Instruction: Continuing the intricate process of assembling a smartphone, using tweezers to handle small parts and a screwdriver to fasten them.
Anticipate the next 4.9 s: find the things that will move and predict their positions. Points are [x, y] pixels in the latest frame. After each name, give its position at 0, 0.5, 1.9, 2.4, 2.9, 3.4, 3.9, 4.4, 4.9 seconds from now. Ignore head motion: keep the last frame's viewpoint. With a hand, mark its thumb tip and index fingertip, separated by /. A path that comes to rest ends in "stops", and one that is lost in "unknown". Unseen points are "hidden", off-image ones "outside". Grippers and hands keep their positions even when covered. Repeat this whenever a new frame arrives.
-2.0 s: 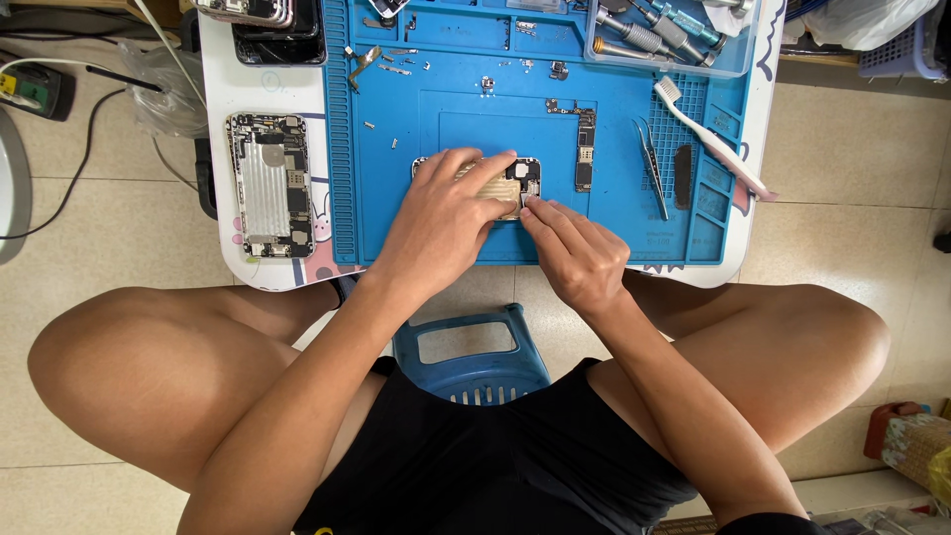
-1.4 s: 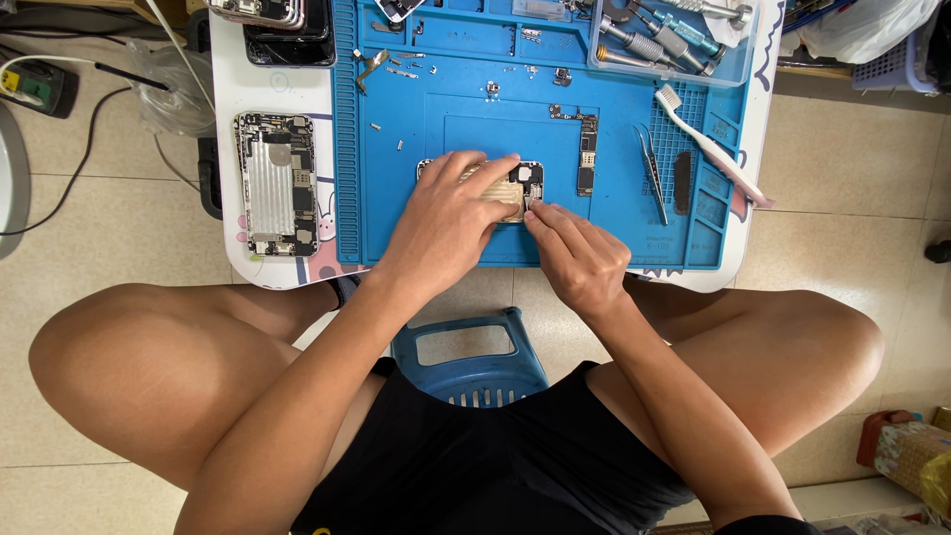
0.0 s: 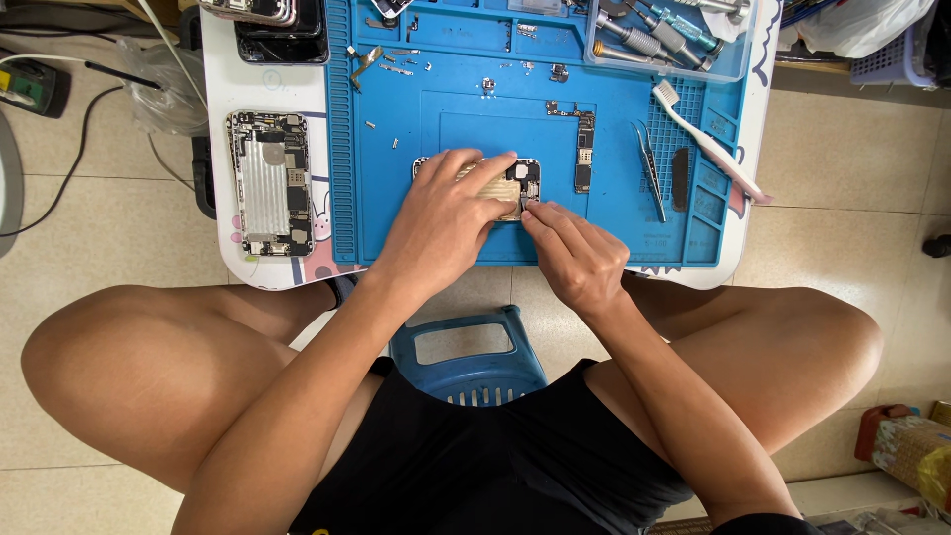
small metal scraper blade: [526, 204] [532, 202] hidden [559, 221] [539, 206] stops
right hand: [534, 215]/[523, 215] [541, 211]/[530, 215] [565, 221]/[575, 219] [575, 228]/[571, 223] [546, 214]/[542, 204] stops

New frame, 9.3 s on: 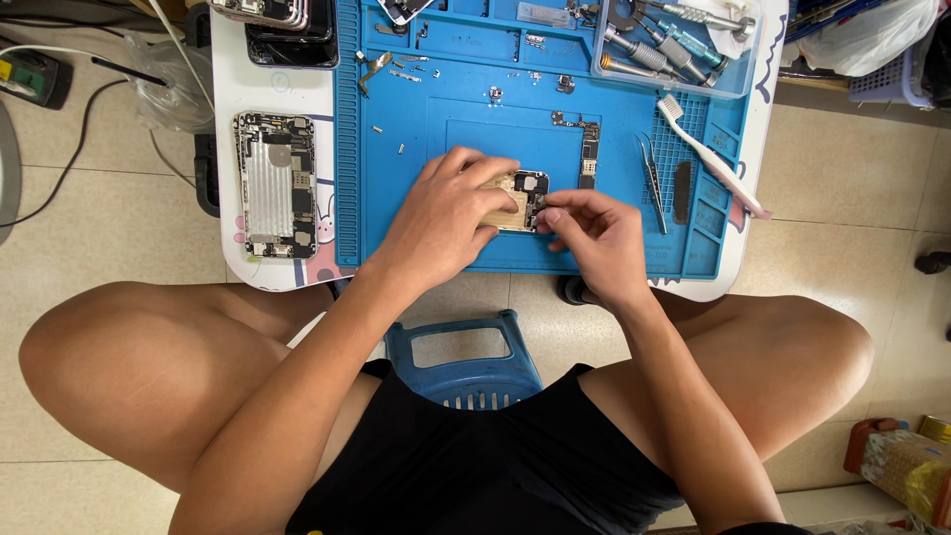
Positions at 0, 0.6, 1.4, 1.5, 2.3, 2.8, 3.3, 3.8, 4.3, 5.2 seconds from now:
right hand: [547, 215]/[545, 200] [548, 216]/[540, 212] [533, 228]/[525, 240] [533, 229]/[525, 241] [534, 231]/[526, 238] [535, 231]/[527, 241] [538, 229]/[527, 236] stops

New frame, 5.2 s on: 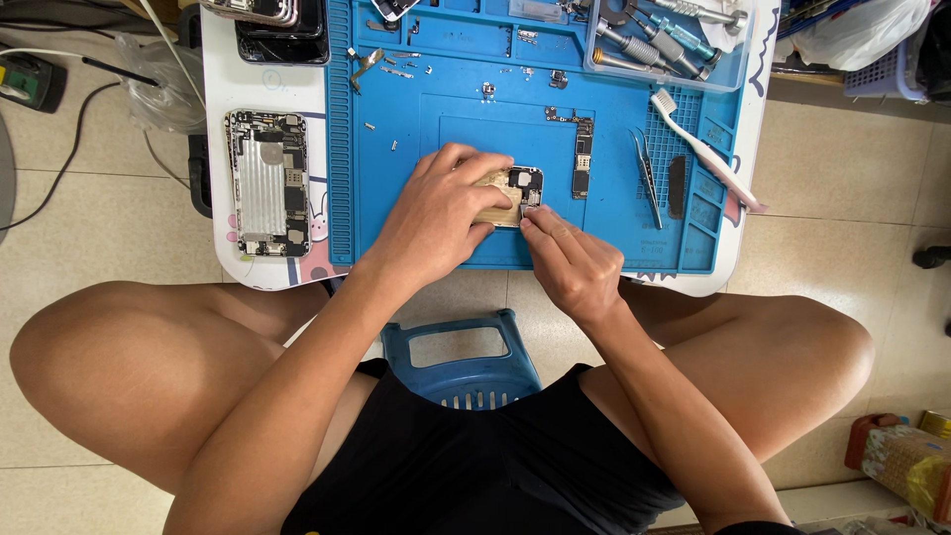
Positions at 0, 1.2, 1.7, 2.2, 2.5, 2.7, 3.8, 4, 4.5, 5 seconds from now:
right hand: [529, 224]/[520, 229] [531, 223]/[521, 225] [532, 222]/[522, 225] [530, 233]/[518, 239] [530, 228]/[520, 233] [532, 224]/[522, 231] [532, 226]/[521, 227] [534, 223]/[522, 225] [550, 223]/[546, 228] [535, 229]/[527, 236]

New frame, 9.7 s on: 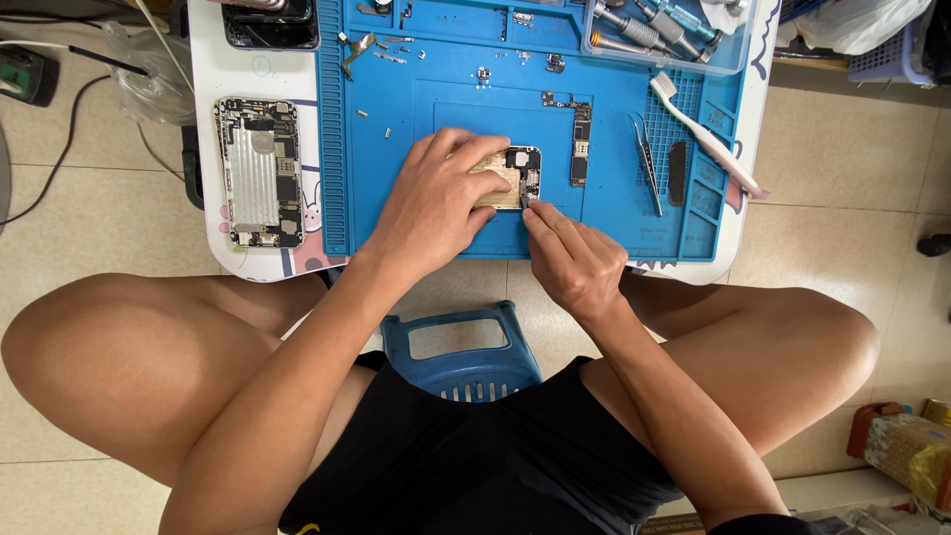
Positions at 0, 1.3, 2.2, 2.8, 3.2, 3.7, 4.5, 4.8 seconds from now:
left hand: [495, 211]/[502, 194] [496, 207]/[506, 191] [495, 208]/[504, 195] [495, 208]/[503, 193] [495, 208]/[502, 192] [496, 210]/[504, 193] [491, 210]/[499, 192] [542, 204]/[546, 213]
right hand: [535, 219]/[523, 216] [534, 217]/[520, 216] [532, 214]/[518, 212] [531, 217]/[518, 216] [531, 218]/[518, 216] [533, 214]/[518, 213] [539, 205]/[525, 205] [565, 202]/[547, 207]

